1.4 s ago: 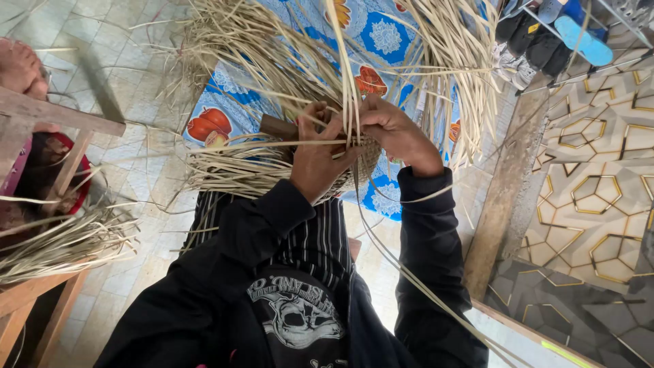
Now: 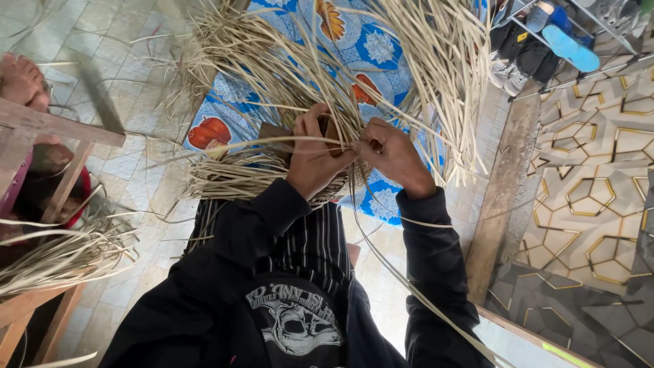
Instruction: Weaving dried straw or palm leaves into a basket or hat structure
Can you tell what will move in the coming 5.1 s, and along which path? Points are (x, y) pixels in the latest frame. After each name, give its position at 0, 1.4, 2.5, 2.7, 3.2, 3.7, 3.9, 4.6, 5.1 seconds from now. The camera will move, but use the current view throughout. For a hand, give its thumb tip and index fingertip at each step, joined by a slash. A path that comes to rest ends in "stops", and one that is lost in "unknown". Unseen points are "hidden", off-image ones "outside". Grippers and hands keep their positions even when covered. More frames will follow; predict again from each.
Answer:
left hand: (357, 142)/(327, 103) (358, 138)/(325, 102) (349, 148)/(334, 145) (343, 146)/(330, 150) (335, 146)/(323, 122) (336, 145)/(326, 118) stops
right hand: (356, 140)/(362, 143) (305, 236)/(305, 210) (360, 163)/(353, 144) (361, 163)/(360, 140) (333, 113)/(338, 107) (348, 158)/(383, 124) (342, 160)/(380, 123) (374, 147)/(380, 130) (361, 294)/(355, 330)

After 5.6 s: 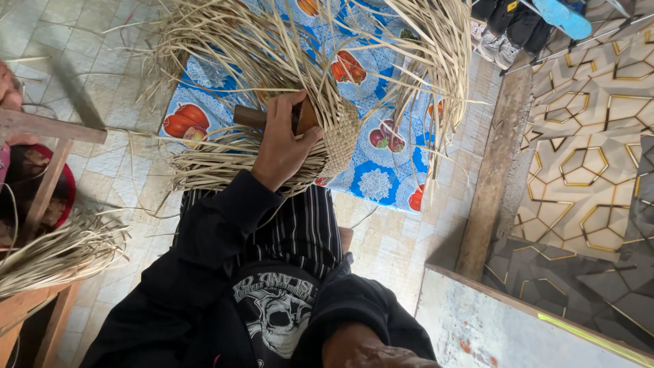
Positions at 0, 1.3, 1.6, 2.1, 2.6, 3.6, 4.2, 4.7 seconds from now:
left hand: (318, 125)/(306, 91) (319, 127)/(319, 90) (321, 125)/(325, 87) (321, 128)/(319, 112) (320, 129)/(316, 95) (321, 130)/(326, 118) (315, 133)/(325, 93) (314, 131)/(324, 92)
right hand: (338, 268)/(331, 282) (335, 114)/(335, 111) (338, 112)/(332, 111) (339, 120)/(339, 119) (330, 109)/(331, 104) (343, 79)/(324, 89) (342, 147)/(344, 136) (325, 145)/(323, 138)

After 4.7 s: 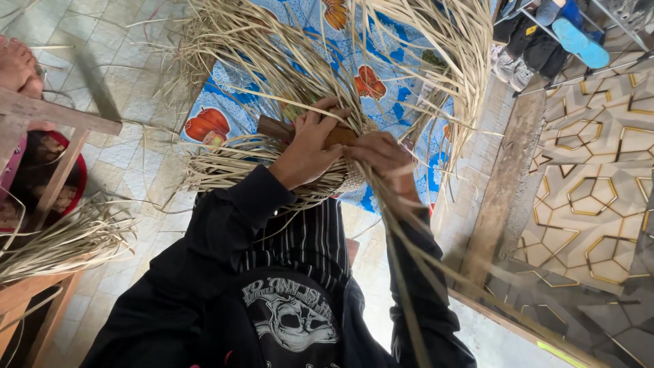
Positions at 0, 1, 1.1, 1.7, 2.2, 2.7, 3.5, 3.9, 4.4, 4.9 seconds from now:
left hand: (338, 145)/(351, 108) (342, 140)/(351, 115) (341, 142)/(351, 115) (343, 142)/(353, 117) (346, 142)/(353, 121) (349, 139)/(354, 122) (352, 139)/(353, 120) (355, 139)/(351, 121) (348, 124)/(344, 116) (340, 95)/(331, 94)
right hand: (348, 160)/(347, 153) (349, 135)/(343, 134) (350, 136)/(347, 136) (367, 164)/(358, 156) (364, 148)/(363, 145) (366, 160)/(361, 157) (365, 175)/(363, 168) (418, 254)/(417, 243) (363, 138)/(364, 137) (361, 132)/(361, 133)

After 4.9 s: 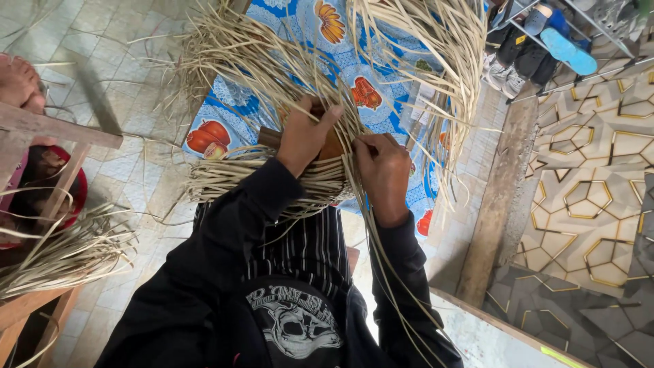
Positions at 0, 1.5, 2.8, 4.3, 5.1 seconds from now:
left hand: (338, 105)/(329, 103) (325, 150)/(312, 125) (323, 149)/(312, 154) (320, 154)/(315, 152) (314, 158)/(313, 156)
right hand: (359, 140)/(359, 141) (341, 187)/(339, 184) (359, 169)/(388, 147) (340, 145)/(348, 129) (358, 162)/(370, 133)

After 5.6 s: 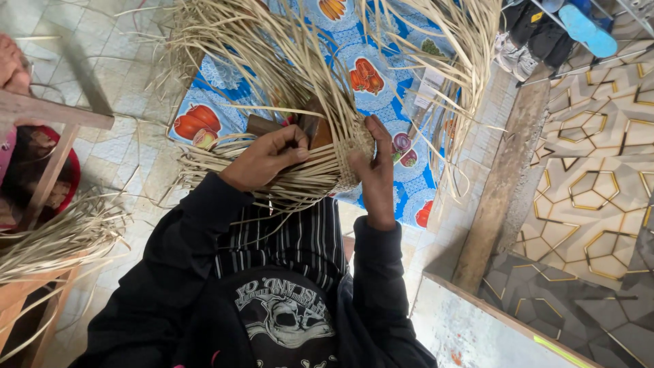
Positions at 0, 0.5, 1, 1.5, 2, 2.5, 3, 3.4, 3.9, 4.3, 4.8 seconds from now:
left hand: (309, 148)/(308, 149) (307, 149)/(306, 146) (307, 148)/(306, 149) (306, 147)/(305, 146) (307, 143)/(306, 145) (305, 145)/(305, 139) (336, 124)/(318, 95) (333, 128)/(331, 115) (333, 133)/(333, 114) (333, 139)/(337, 107) (338, 138)/(341, 107)
right hand: (351, 149)/(368, 117) (352, 150)/(372, 123) (342, 164)/(368, 124) (365, 151)/(381, 124) (357, 149)/(362, 124) (338, 154)/(339, 136) (358, 153)/(353, 136) (339, 94)/(344, 118) (344, 126)/(342, 111) (334, 133)/(334, 125) (342, 169)/(335, 159)

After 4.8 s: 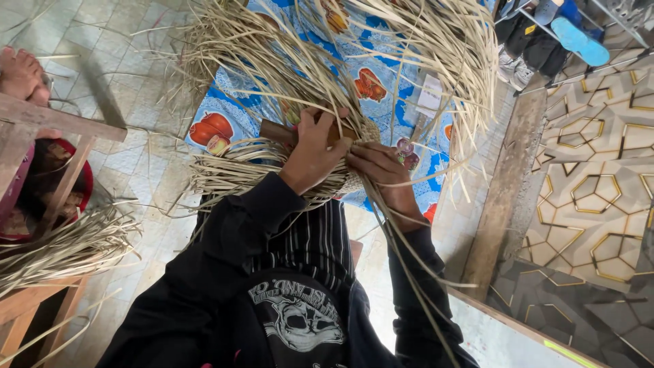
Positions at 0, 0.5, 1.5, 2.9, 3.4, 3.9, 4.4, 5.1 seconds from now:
left hand: (345, 139)/(347, 111) (345, 141)/(343, 113) (350, 139)/(342, 114) (359, 134)/(317, 103) (355, 141)/(327, 112) (353, 137)/(322, 106) (354, 133)/(321, 107) (353, 130)/(319, 104)
right hand: (349, 168)/(343, 158) (350, 123)/(354, 122) (360, 124)/(358, 121) (344, 110)/(357, 118) (333, 102)/(362, 114) (375, 108)/(375, 116) (369, 162)/(376, 157) (376, 160)/(381, 160)

